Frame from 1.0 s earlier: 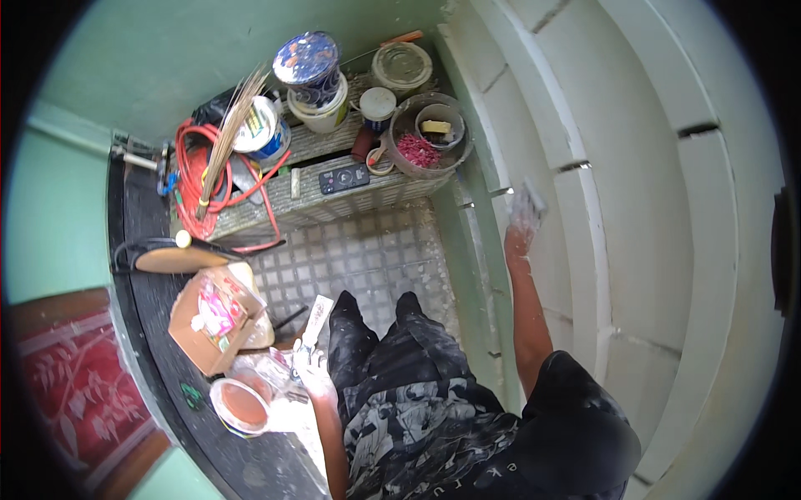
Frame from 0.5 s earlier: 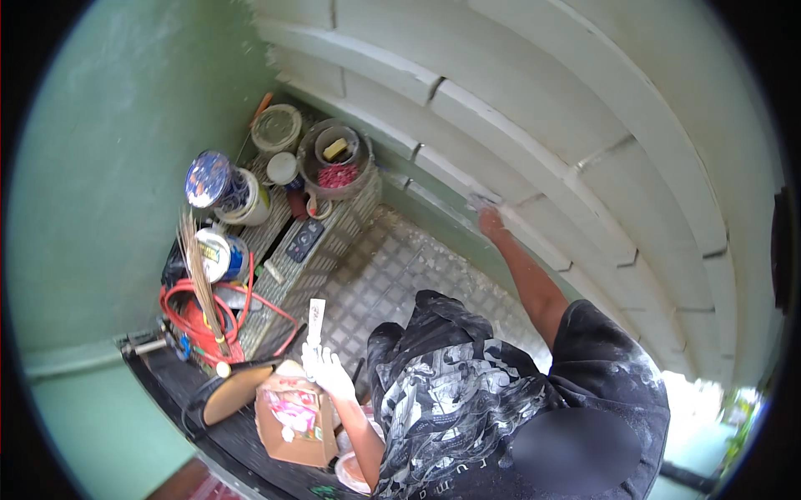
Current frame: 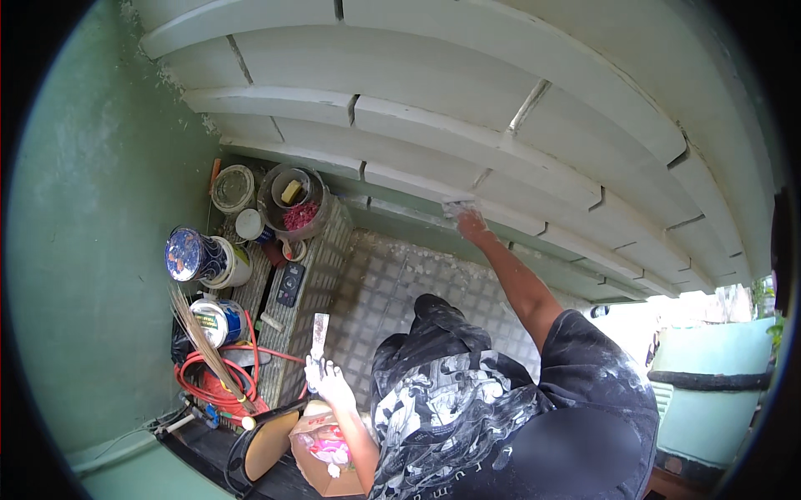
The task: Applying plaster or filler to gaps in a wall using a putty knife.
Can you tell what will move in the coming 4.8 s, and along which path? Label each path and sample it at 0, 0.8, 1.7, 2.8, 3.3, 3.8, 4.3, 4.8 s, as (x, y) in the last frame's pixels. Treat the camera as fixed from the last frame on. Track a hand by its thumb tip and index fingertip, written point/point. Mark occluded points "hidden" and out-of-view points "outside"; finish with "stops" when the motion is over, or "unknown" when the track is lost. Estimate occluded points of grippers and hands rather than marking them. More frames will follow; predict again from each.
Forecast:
narrow putty knife: (318, 341) (332, 314) (431, 225) (471, 196) (470, 191) (473, 196) (473, 193) (471, 186)
rolled sandpaper: (459, 209) (446, 219) (412, 247) (448, 144) (447, 142) (439, 140) (445, 140) (461, 142)
left hand: (307, 371)/(307, 356) (317, 346)/(318, 330) (399, 259)/(401, 234) (448, 148)/(461, 144) (446, 147)/(454, 144) (435, 144)/(447, 143) (443, 143)/(454, 145) (460, 145)/(479, 140)
right hand: (460, 220)/(452, 208) (441, 219)/(450, 206) (425, 237)/(419, 247) (470, 221)/(475, 211) (472, 207)/(475, 198) stops

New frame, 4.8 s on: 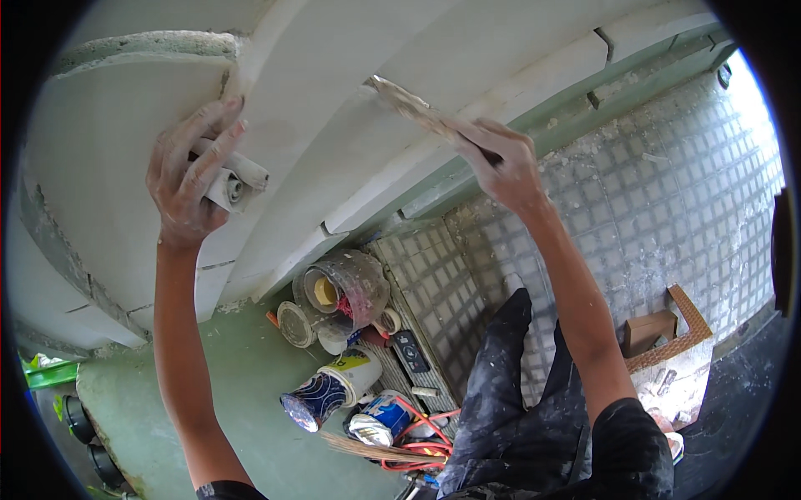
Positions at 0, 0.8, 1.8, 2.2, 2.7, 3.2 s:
narrow putty knife: (425, 116) (425, 118) (409, 102) (409, 102) (442, 152) (450, 145)
rolled sandpaper: (230, 177) (223, 180) (213, 187) (211, 189) (217, 193) (221, 193)
left hand: (251, 167)/(243, 124) (255, 169)/(242, 134) (235, 224)/(227, 140) (228, 233)/(221, 151) (242, 198)/(231, 165) (241, 227)/(237, 168)
right hand: (468, 143)/(459, 123) (464, 146)/(456, 127) (443, 127)/(432, 105) (441, 134)/(429, 117) (464, 178)/(458, 155) (450, 185)/(459, 156)

